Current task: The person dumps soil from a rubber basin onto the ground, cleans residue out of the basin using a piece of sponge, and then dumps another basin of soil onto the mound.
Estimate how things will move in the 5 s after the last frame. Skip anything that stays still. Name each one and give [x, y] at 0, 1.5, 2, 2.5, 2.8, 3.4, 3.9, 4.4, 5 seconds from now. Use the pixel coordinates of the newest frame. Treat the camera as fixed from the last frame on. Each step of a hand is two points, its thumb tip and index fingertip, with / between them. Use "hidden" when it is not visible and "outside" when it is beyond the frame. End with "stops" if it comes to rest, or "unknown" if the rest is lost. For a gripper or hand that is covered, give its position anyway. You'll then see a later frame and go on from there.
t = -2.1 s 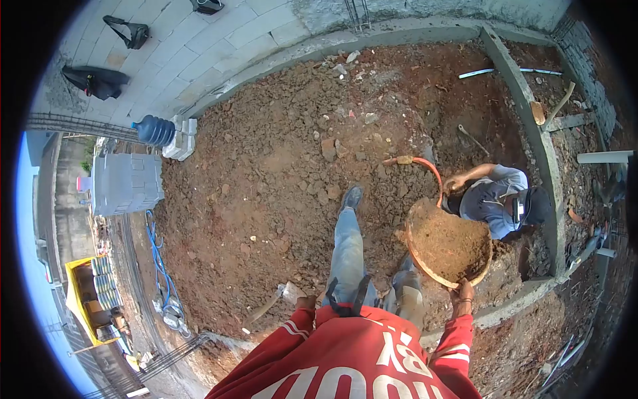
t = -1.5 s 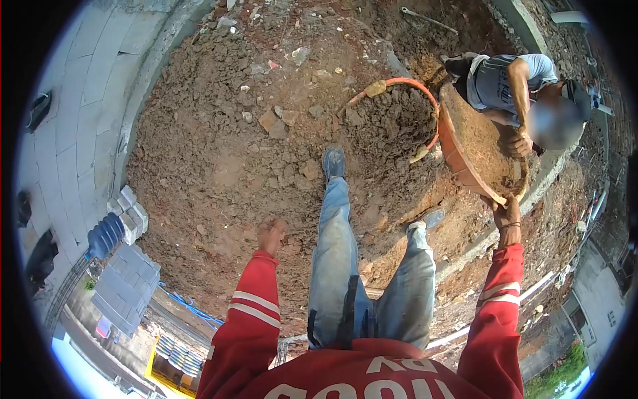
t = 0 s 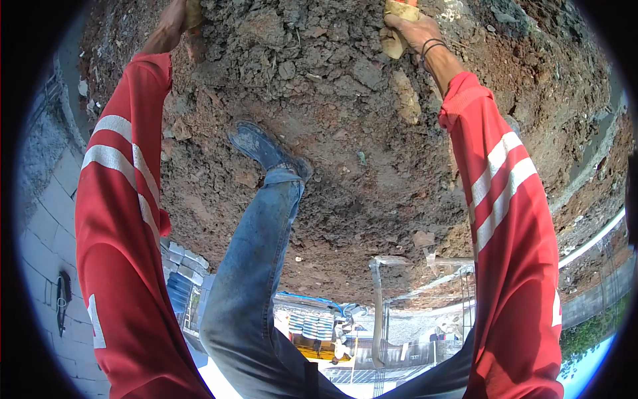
orange rubber basin with padded handles: [299, 35] [442, 188] [423, 171] [413, 172] [400, 172] [406, 169] [405, 175] [404, 238] hidden
yellow sponge piece: [401, 12] hidden [456, 111] [453, 105] [454, 105] [455, 117] [462, 146] [501, 236] hidden
left hand: outside [493, 137]/[484, 113] [406, 110]/[373, 75] [432, 154]/[398, 105] [336, 219]/[335, 221] [338, 212]/[359, 205] [348, 214]/[361, 211] [294, 270]/[310, 257] unknown
right hand: [367, 7]/[387, 12] [518, 134]/[514, 124] [451, 106]/[460, 103] [446, 112]/[457, 100] [446, 108]/[465, 101] [448, 120]/[467, 115] [452, 144]/[461, 129] [494, 238]/[500, 218] unknown

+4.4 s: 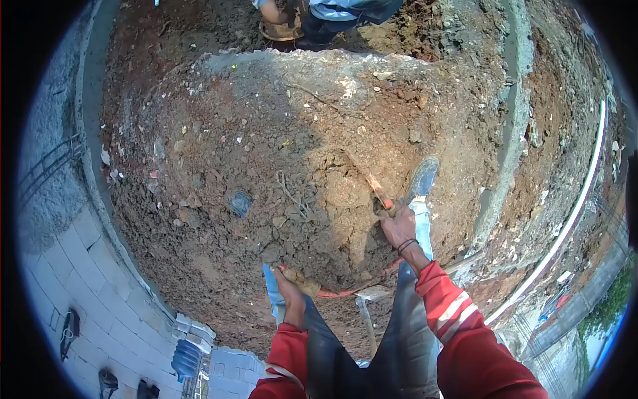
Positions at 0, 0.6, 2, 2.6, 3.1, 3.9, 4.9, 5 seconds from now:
orange rubber basin with padded handles: [329, 229] [585, 320] [578, 339] [585, 314] [595, 294] [592, 289] [596, 280] [596, 279]
yellow sponge piece: [391, 210] [587, 315] hidden hidden hidden hidden hidden hidden
left hand: [273, 267]/[284, 262] outside [605, 318]/[602, 314] [602, 297]/[600, 290] [608, 281]/[606, 275] [603, 279]/[602, 275] [603, 272]/[603, 269] [604, 272]/[604, 269]
right hand: [381, 211]/[388, 201] [588, 319]/[580, 318] [552, 364]/[546, 370] [573, 333]/[569, 335] [585, 310]/[582, 312] [585, 298]/[583, 298] [591, 290]/[590, 289] [590, 288]/[589, 289]

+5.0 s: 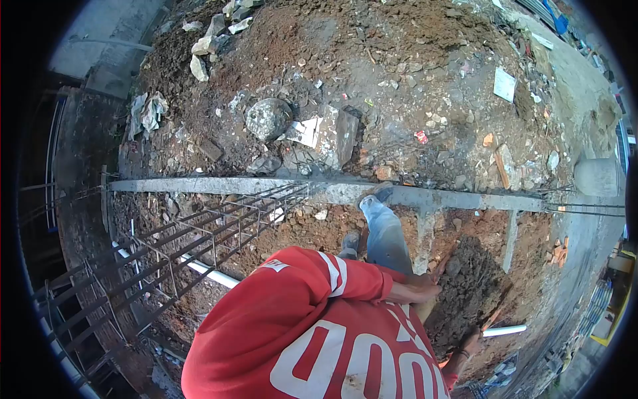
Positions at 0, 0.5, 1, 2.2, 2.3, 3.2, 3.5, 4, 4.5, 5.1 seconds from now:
orange rubber basin with padded handles: [467, 293] [485, 228] [482, 214] [447, 172] [439, 171] [341, 18] [317, 27] [317, 44] [320, 46] [323, 48]
left hand: [442, 287]/[427, 289] [464, 218]/[451, 225] [463, 194]/[448, 203] [424, 140]/[411, 150] [415, 132]/[403, 142] [299, 22]/[306, 29] [294, 30]/[294, 33] [284, 44]/[286, 46] unknown
right hand: [476, 325]/[475, 328] [503, 262]/[497, 272] [498, 251]/[495, 264] [472, 212]/[472, 228] [465, 218]/[463, 231] outside/[378, 1] [339, 13]/[345, 10] [343, 20]/[347, 17] unknown

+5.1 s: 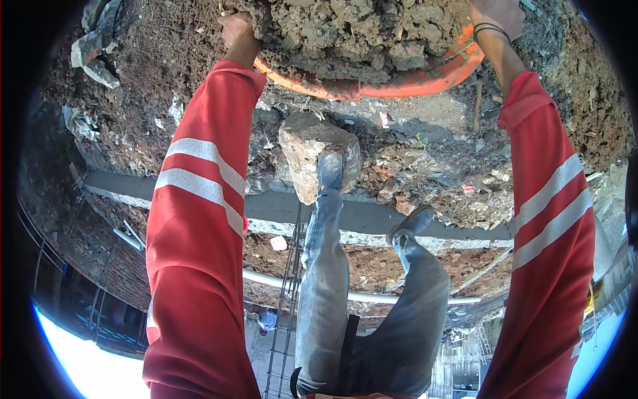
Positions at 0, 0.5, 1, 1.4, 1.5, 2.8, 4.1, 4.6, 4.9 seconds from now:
orange rubber basin with padded handles: [364, 42] [367, 56] [417, 202] [473, 303] [524, 193] [588, 260] outside [357, 379] [340, 382]
yellow sponge piece: hidden hidden [477, 200] [562, 253] [626, 151] [601, 268] outside [344, 383] [326, 382]
left hand: [239, 7]/[240, 8] [241, 27]/[250, 37] [354, 197]/[343, 193] [355, 272]/[357, 266] [282, 224]/[305, 209] [421, 335]/[424, 328] [387, 371]/[386, 364] [378, 377]/[380, 375] [362, 386]/[364, 383]
right hand: outside outside [474, 194]/[482, 182] [571, 233]/[567, 220] [624, 144]/[610, 136] unknown

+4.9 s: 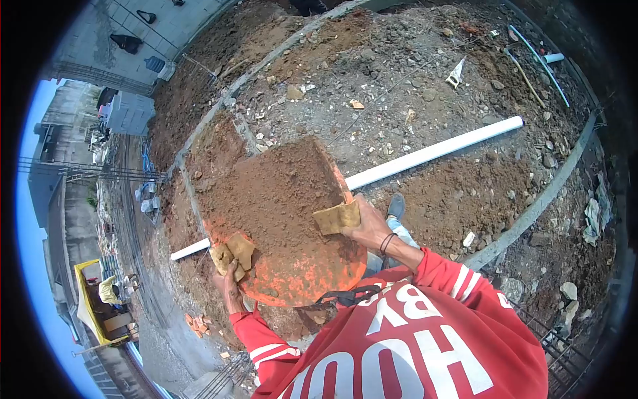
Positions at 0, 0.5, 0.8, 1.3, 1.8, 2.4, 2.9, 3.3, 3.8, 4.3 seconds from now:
orange rubber basin with padded handles: [282, 221] [245, 186] [248, 101] [244, 39] [233, 17] [221, 14] outside outside outside [252, 21]
yellow sponge piece: [337, 217] [285, 163] [278, 70] [276, 24] outside outside outside outside outside [264, 19]
left hand: [233, 260]/[229, 255] [205, 240]/[200, 239] [210, 142]/[207, 147] [210, 56]/[209, 61] [209, 39]/[206, 45] [204, 32]/[202, 38] [204, 2]/[202, 6] outside outside [243, 25]/[243, 27]
right hand: [346, 226]/[353, 202] [294, 160]/[304, 143] [277, 72]/[285, 67] [274, 21]/[282, 23] outside/[259, 0] outside outside outside outside [264, 17]/[269, 16]

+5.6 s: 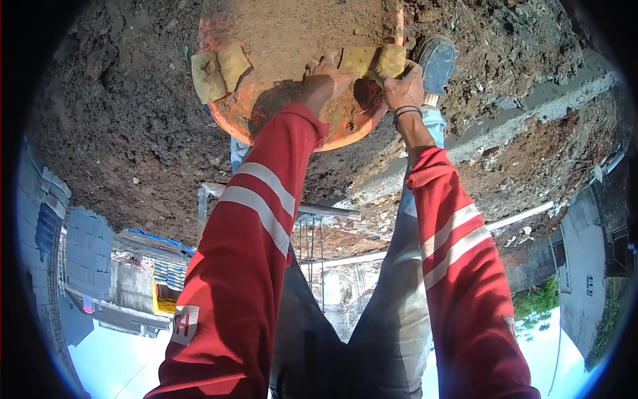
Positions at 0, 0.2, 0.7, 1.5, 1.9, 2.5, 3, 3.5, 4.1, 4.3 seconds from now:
yellow sponge piece: [373, 62] [377, 63] [372, 61] [400, 70] [398, 67] [393, 75] [394, 62] [391, 78] [392, 76] [398, 73]
left hand: [356, 72]/[330, 52] [356, 75]/[340, 61] [352, 65]/[332, 61] [395, 62]/[385, 57] [409, 58]/[394, 64] [403, 79]/[388, 60] [397, 78]/[383, 56] [371, 81]/[375, 68] [397, 67]/[388, 70] [406, 62]/[388, 65]
right hand: [382, 69]/[407, 60] [381, 71]/[406, 61] [380, 79]/[399, 67] [408, 75]/[403, 71] [369, 98]/[374, 85] [405, 78]/[404, 79] [402, 78]/[397, 70] [384, 83]/[381, 76] [380, 81]/[400, 71] [384, 81]/[409, 71]

